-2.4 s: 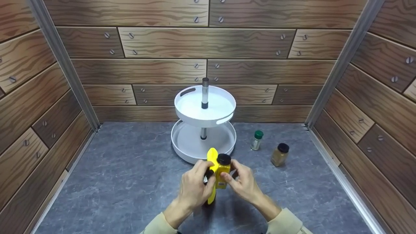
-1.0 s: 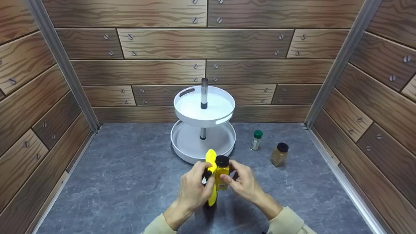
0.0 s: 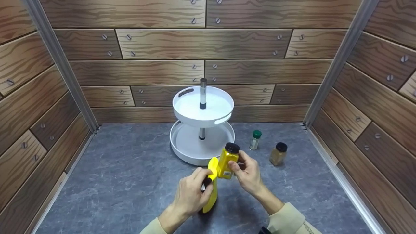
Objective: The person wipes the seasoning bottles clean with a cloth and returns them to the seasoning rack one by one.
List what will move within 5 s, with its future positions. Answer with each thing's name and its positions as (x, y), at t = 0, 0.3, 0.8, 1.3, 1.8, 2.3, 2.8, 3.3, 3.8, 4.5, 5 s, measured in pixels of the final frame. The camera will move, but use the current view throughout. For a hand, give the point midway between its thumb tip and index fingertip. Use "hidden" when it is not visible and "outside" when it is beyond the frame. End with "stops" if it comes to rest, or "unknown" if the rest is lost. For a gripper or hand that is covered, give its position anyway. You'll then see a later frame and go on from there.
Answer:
yellow seasoning bottle with black cap: (228, 161) (229, 162) (232, 170) (233, 178) (233, 182) (234, 183) (233, 183) (235, 186) (236, 186) (232, 178) (227, 178)
left hand: (217, 180) (213, 178) (211, 177) (208, 175) (207, 175) (206, 175) (207, 175) (208, 175) (209, 176) (214, 175) (219, 175)
right hand: (234, 160) (235, 162) (238, 170) (239, 178) (239, 182) (240, 186) (238, 186) (239, 190) (237, 189) (233, 181) (229, 180)

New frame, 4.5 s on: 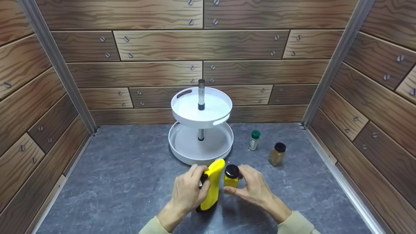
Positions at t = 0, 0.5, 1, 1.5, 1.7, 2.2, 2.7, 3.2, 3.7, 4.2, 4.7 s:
yellow cloth with black edging: (213, 183) (217, 182) (216, 175) (215, 182) (216, 177) (218, 173) (217, 187) (215, 178) (215, 183) (215, 186) (212, 188)
yellow seasoning bottle with black cap: (231, 179) (226, 178) (228, 172) (229, 170) (226, 175) (228, 174) (231, 167) (226, 174) (227, 173) (230, 165) (233, 165)
left hand: (213, 176) (218, 176) (221, 180) (220, 182) (221, 177) (223, 177) (222, 187) (220, 176) (220, 181) (220, 186) (213, 180)
right hand: (233, 182) (228, 181) (228, 174) (228, 173) (227, 177) (229, 177) (232, 169) (226, 176) (227, 175) (231, 168) (234, 168)

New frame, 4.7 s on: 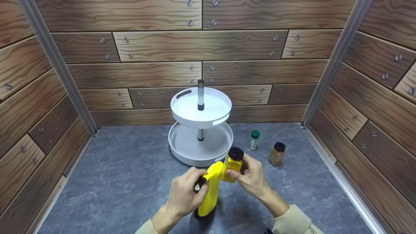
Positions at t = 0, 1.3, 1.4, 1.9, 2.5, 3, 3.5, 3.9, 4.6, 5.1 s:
yellow cloth with black edging: (211, 187) (185, 192) (184, 191) (174, 189) (173, 189) (169, 191) stops
yellow seasoning bottle with black cap: (233, 164) (234, 170) (234, 170) (234, 170) (234, 170) (234, 165) (230, 158) (226, 150) (224, 140) (218, 139)
left hand: (213, 180) (184, 173) (181, 173) (168, 176) (163, 174) (176, 164) (192, 162) (203, 161) stops
right hand: (234, 168) (236, 172) (235, 172) (236, 172) (236, 172) (238, 168) (235, 161) (230, 154) (229, 143) (225, 144)

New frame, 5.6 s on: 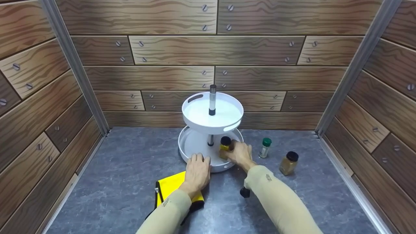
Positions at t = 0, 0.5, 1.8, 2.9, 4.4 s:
yellow cloth with black edging: (174, 186) (174, 186) (174, 186) (174, 186) (184, 200)
left hand: (214, 165) (214, 166) (202, 169) (182, 176) (174, 183)
right hand: (230, 153) (233, 152) (260, 160) (291, 171) (294, 167)

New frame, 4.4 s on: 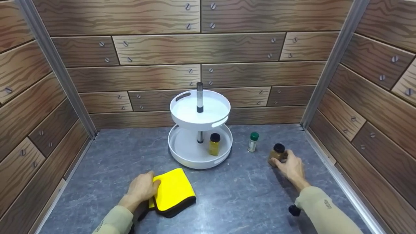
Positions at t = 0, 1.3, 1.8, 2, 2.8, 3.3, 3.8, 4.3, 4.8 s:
yellow cloth with black edging: (173, 191) (174, 183) (179, 179) (181, 178) (190, 177) (197, 178) (204, 179) (206, 175) (210, 168)
brown seasoning bottle with black cap: (276, 155) (267, 157) (256, 162) (253, 163) (240, 169) (229, 173) (222, 175) (220, 176) (223, 175)
left hand: (165, 182) (175, 168) (180, 165) (183, 165) (194, 163) (201, 164) (210, 165) (218, 168) (219, 173)
right hand: (281, 158) (272, 160) (262, 166) (259, 167) (246, 172) (235, 176) (228, 179) stops

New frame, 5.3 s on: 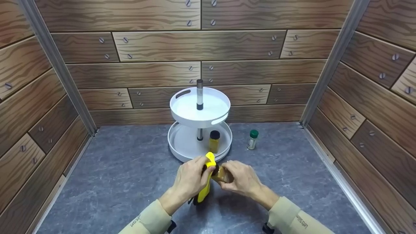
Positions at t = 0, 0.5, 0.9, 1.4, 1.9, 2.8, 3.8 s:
brown seasoning bottle with black cap: (222, 174) (220, 177) (222, 176) (222, 176) (221, 176) (219, 168) (219, 166)
right hand: (227, 177) (225, 179) (226, 178) (227, 180) (227, 179) (225, 168) (225, 166)

